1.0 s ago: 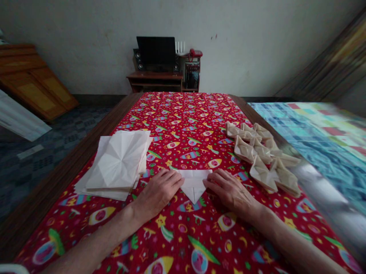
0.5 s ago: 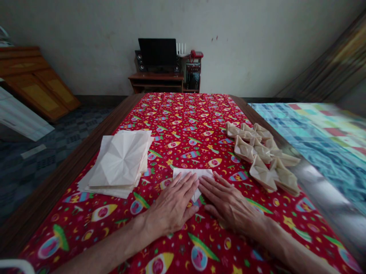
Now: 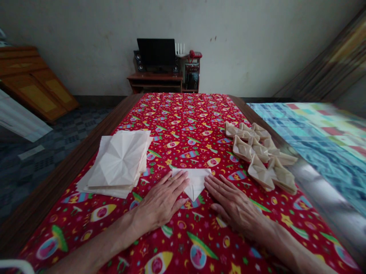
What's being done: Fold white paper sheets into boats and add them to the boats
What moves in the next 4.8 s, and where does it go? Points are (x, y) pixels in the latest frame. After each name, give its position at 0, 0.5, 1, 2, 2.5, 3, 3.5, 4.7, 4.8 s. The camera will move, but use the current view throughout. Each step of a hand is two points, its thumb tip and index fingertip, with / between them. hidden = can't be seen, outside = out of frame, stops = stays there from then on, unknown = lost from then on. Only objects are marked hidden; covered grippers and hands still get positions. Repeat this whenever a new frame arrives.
left hand: (185, 200)/(191, 181) (176, 181)/(178, 179) (182, 180)/(181, 173) (179, 185)/(182, 188) (179, 181)/(176, 186) (178, 177)/(172, 182) (185, 190)/(198, 182) (170, 192)/(179, 181) (170, 186)/(178, 177)
right hand: (212, 205)/(203, 184) (205, 184)/(208, 185) (204, 181)/(202, 163) (207, 189)/(204, 189) (208, 183)/(210, 191) (209, 181)/(214, 187) (210, 182)/(211, 179) (208, 198)/(199, 189) (200, 192)/(195, 186)

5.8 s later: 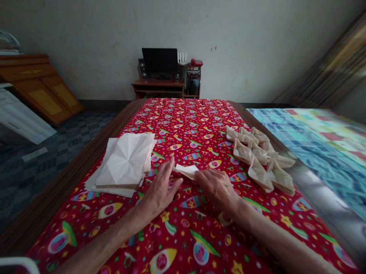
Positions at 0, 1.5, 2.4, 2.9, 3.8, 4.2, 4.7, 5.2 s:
folded white paper sheet: (188, 171) (195, 179) (195, 178) (195, 178) (193, 178) stops
left hand: (180, 178)/(177, 158) (187, 178)/(196, 171) (188, 185)/(193, 180) (188, 181)/(190, 180) (185, 180)/(189, 180) (184, 178)/(185, 181) (184, 178)/(184, 181) (183, 177)/(182, 182)
right hand: (199, 179)/(199, 182) (205, 180)/(202, 180) (204, 190)/(197, 187) (202, 181)/(201, 184) (201, 183)/(197, 184) (200, 177)/(199, 183) (198, 173)/(199, 176) (197, 173)/(200, 176)

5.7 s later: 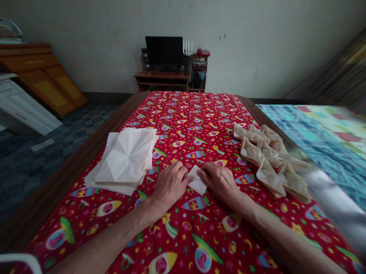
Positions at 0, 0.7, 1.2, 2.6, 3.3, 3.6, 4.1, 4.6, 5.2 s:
left hand: (191, 177)/(185, 179) (186, 175)/(184, 175) (186, 176)/(182, 178) (188, 183)/(191, 182) (187, 195)/(196, 191) (190, 193)/(191, 188) (183, 183)/(182, 187) (187, 181)/(184, 184) (187, 182)/(181, 180)
right hand: (200, 171)/(203, 175) (202, 198)/(191, 181) (208, 188)/(200, 181) (204, 182)/(200, 184) (211, 194)/(200, 187) (211, 195)/(197, 187) (200, 176)/(200, 180) (197, 175)/(201, 179) (196, 175)/(202, 177)

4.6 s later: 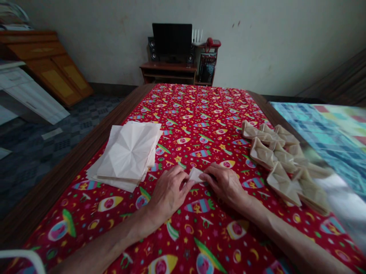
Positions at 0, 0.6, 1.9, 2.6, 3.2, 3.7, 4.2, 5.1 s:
folded white paper sheet: (196, 177) (195, 177) (196, 177) (200, 173) (199, 167) (199, 167) (197, 167) (200, 176)
left hand: (191, 181)/(187, 184) (191, 181)/(185, 180) (187, 181)/(187, 167) (195, 182)/(194, 167) (201, 171)/(201, 166) (201, 170)/(198, 167) (201, 169)/(198, 166) (192, 170)/(197, 159)
right hand: (202, 175)/(206, 180) (200, 175)/(207, 177) (204, 180)/(209, 179) (208, 174)/(209, 178) (203, 181)/(199, 172) (202, 176)/(197, 172) (202, 176)/(197, 172) (206, 172)/(203, 174)

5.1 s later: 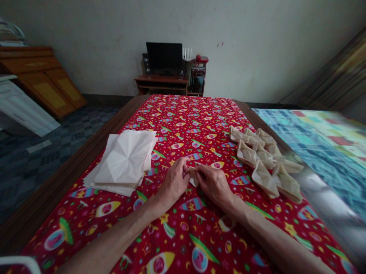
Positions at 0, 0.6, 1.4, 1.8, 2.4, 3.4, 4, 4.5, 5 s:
left hand: (186, 172)/(190, 162) (189, 180)/(192, 182) (187, 174)/(183, 178) (189, 174)/(182, 177) (187, 176)/(181, 176) (192, 177)/(194, 176) (188, 175)/(186, 177) (189, 173)/(185, 177) (190, 172)/(184, 176)
right hand: (199, 173)/(196, 175) (201, 181)/(197, 180) (200, 175)/(202, 179) (196, 175)/(202, 177) (200, 174)/(204, 179) (200, 179)/(197, 182) (200, 177)/(199, 180) (197, 174)/(201, 177) (196, 174)/(200, 176)

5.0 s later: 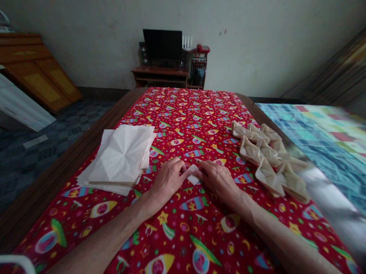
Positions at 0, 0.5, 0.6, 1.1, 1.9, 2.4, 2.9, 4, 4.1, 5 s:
folded white paper sheet: (193, 175) (193, 175) (194, 175) (194, 176) (198, 177) (197, 166) (197, 167) (202, 172) (203, 172) (194, 172)
left hand: (191, 169)/(184, 174) (186, 172)/(183, 174) (186, 169)/(185, 171) (192, 168)/(190, 171) (198, 169)/(198, 171) (184, 160)/(185, 163) (183, 162)/(184, 166) (189, 179)/(202, 173) (192, 184)/(202, 174) (184, 180)/(188, 172)
right hand: (196, 171)/(201, 174) (199, 174)/(204, 176) (200, 175)/(204, 176) (202, 179)/(201, 181) (204, 171)/(202, 175) (212, 163)/(209, 164) (211, 163)/(209, 165) (211, 168)/(212, 172) (212, 168)/(212, 171) (206, 181)/(201, 177)

